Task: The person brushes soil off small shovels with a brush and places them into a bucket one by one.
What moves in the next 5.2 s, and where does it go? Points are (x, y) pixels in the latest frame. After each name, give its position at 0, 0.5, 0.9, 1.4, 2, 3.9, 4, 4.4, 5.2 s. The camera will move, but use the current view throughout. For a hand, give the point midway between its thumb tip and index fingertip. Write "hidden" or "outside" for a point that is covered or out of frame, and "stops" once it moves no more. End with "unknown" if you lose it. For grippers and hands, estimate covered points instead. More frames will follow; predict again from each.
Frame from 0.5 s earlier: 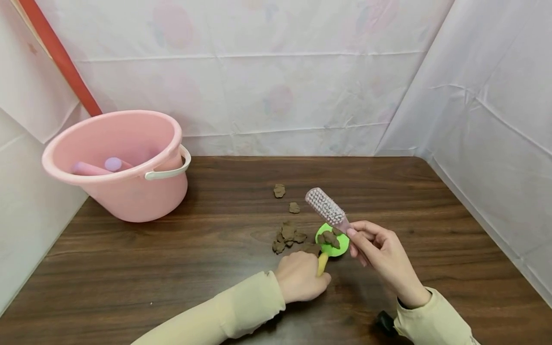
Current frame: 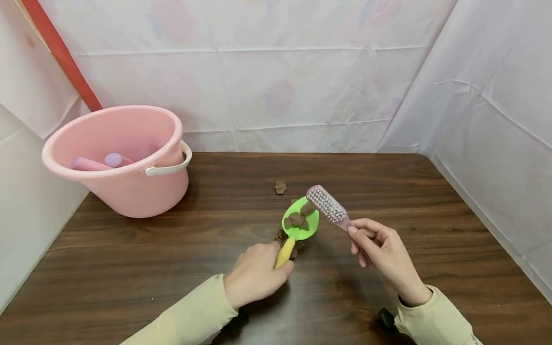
green shovel with yellow handle: (292, 239) (281, 252) (280, 258) stops
pink brush with white bristles: (338, 216) (323, 228) (304, 249) (309, 242) (323, 222) (317, 228) (319, 227) (328, 217) (310, 242)
brown soil clumps: (298, 220) (286, 232) (292, 229) (302, 220) hidden (317, 212) stops
left hand: (278, 267) (262, 285) (263, 290) (263, 293) stops
right hand: (341, 231) (329, 241) (311, 257) (312, 253) (327, 233) (321, 241) (322, 239) (330, 231) (318, 252)

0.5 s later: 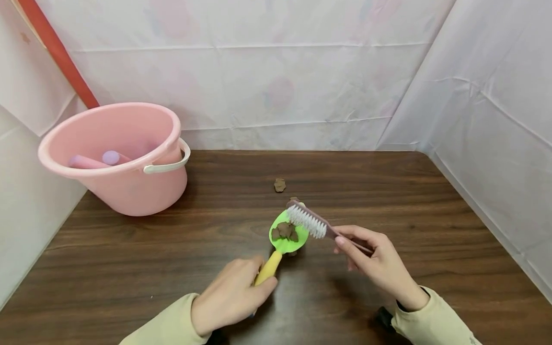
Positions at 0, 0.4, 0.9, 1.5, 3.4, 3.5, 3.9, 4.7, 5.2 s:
pink brush with white bristles: (323, 226) (304, 247) (309, 240) (322, 220) (317, 226) (318, 225) (327, 215) (310, 240) (309, 243)
brown soil clumps: (285, 231) (292, 227) (302, 218) hidden (317, 211) stops
left hand: (261, 284) (262, 288) (263, 292) stops
right hand: (329, 239) (311, 255) (312, 251) (326, 232) (321, 239) (322, 237) (329, 229) (318, 250) (313, 253)

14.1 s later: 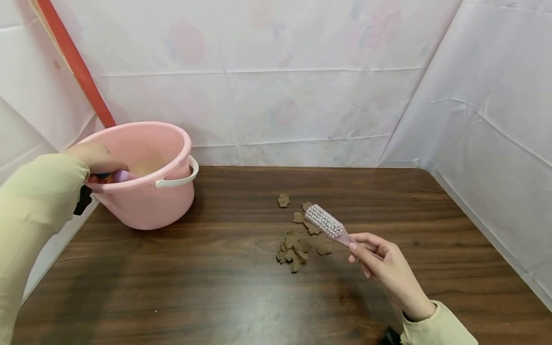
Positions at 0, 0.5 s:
pink brush with white bristles: (339, 233) (349, 227)

